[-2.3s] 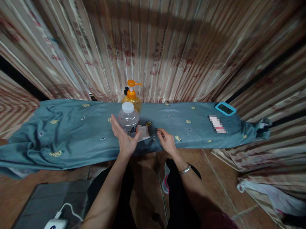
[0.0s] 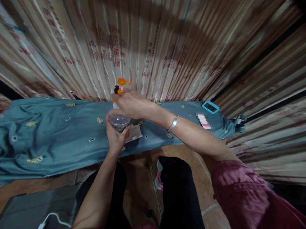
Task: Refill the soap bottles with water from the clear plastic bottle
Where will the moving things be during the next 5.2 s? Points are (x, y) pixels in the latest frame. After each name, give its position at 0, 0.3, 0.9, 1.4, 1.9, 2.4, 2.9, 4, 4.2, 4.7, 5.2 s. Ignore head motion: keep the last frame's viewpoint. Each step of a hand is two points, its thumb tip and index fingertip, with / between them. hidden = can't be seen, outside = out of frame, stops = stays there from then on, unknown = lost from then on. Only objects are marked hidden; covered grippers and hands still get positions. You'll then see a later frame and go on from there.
white screw cap: (116, 106) (117, 105) (166, 125) (182, 130) stops
amber soap bottle: (123, 102) (123, 102) (123, 102) (123, 102) (123, 102) (123, 102) (139, 105) (151, 121) stops
orange pump with dip tube: (121, 87) (121, 87) (121, 87) (121, 87) (121, 87) (121, 87) (147, 83) (162, 105) stops
left hand: (130, 126)/(109, 113) (130, 126)/(109, 113) (130, 126)/(109, 113) (131, 127)/(108, 113) (131, 127)/(106, 114) (130, 127)/(106, 114) (133, 129)/(102, 113) (157, 130)/(148, 119) stops
right hand: (113, 110)/(116, 101) (120, 109)/(117, 106) (161, 121)/(161, 118) (178, 126)/(180, 125) (163, 119)/(165, 114) (117, 99)/(122, 92) (140, 90)/(142, 88) (154, 113)/(155, 110) (156, 114)/(156, 110) (155, 115)/(159, 106) (154, 115)/(161, 107)

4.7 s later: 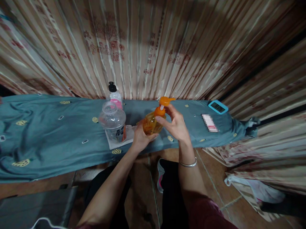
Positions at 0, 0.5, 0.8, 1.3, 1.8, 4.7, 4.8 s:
orange pump with dip tube: (162, 107) (162, 108) (162, 108) (162, 108) (162, 107) (272, 143) (233, 138)
right hand: (154, 117)/(159, 107) (152, 117)/(161, 108) (154, 117)/(158, 108) (154, 117)/(158, 108) (154, 115)/(158, 108) (268, 141)/(261, 140) (229, 138)/(229, 136)

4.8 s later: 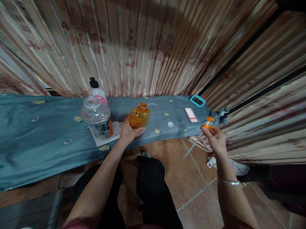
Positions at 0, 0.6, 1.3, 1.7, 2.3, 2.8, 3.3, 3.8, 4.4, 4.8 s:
large clear plastic water bottle: (98, 118) (98, 118) (98, 118) (98, 118) (98, 118) (98, 118) (98, 119) (99, 120) (91, 118) (79, 121)
orange pump with dip tube: (207, 125) (176, 117) (175, 116) (174, 116) (175, 119) stops
left hand: (144, 128)/(134, 116) (143, 128)/(134, 114) (144, 128)/(134, 114) (144, 128)/(134, 113) (124, 134)/(113, 121) (115, 128)/(78, 114) (113, 128)/(88, 116) (112, 127)/(95, 120) (108, 128)/(89, 120) (99, 128)/(79, 123)
right hand: (204, 125)/(204, 124) (174, 120)/(177, 118) (174, 119)/(177, 117) (168, 117)/(171, 113) (157, 138)/(160, 128) (132, 153)/(133, 145) (122, 152)/(123, 143) (129, 145)/(132, 137) (114, 145)/(115, 137) (111, 141)/(111, 133)

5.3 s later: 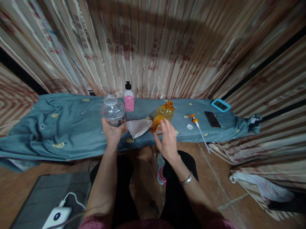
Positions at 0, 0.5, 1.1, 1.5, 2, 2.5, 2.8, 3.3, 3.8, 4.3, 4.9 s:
large clear plastic water bottle: (114, 114) (114, 115) (113, 115) (109, 117) (151, 132) (171, 129) (169, 126) (164, 129) (164, 130) (166, 131) (173, 135)
amber soap bottle: (163, 116) (162, 119) (145, 115) (145, 116) (151, 105) (151, 105) (144, 115) (140, 111) (140, 113) stops
left hand: (125, 123)/(111, 118) (124, 123)/(111, 121) (124, 123)/(111, 119) (124, 127)/(107, 118) (166, 148)/(155, 135) (150, 125)/(130, 107) (148, 119)/(131, 98) (146, 119)/(135, 108) (147, 119)/(134, 109) (147, 120)/(136, 110) (147, 121)/(137, 110)
right hand: (154, 133)/(157, 120) (163, 114)/(166, 108) (142, 115)/(148, 108) (146, 116)/(150, 109) (166, 139)/(153, 138) (182, 144)/(166, 137) (180, 140)/(170, 136) (176, 141)/(168, 138) (176, 142)/(170, 137) (178, 144)/(173, 140) (187, 156)/(184, 147)

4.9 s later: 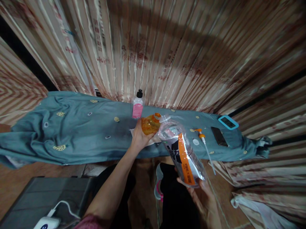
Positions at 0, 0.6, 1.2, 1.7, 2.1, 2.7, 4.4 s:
large clear plastic water bottle: (181, 151) (182, 152) (186, 153) (188, 155) (189, 156) (190, 158) hidden
right hand: (197, 179)/(192, 167) (193, 187)/(193, 166) (199, 186)/(199, 166) (201, 189)/(201, 167) (202, 191)/(200, 170) (203, 193)/(201, 174) unknown

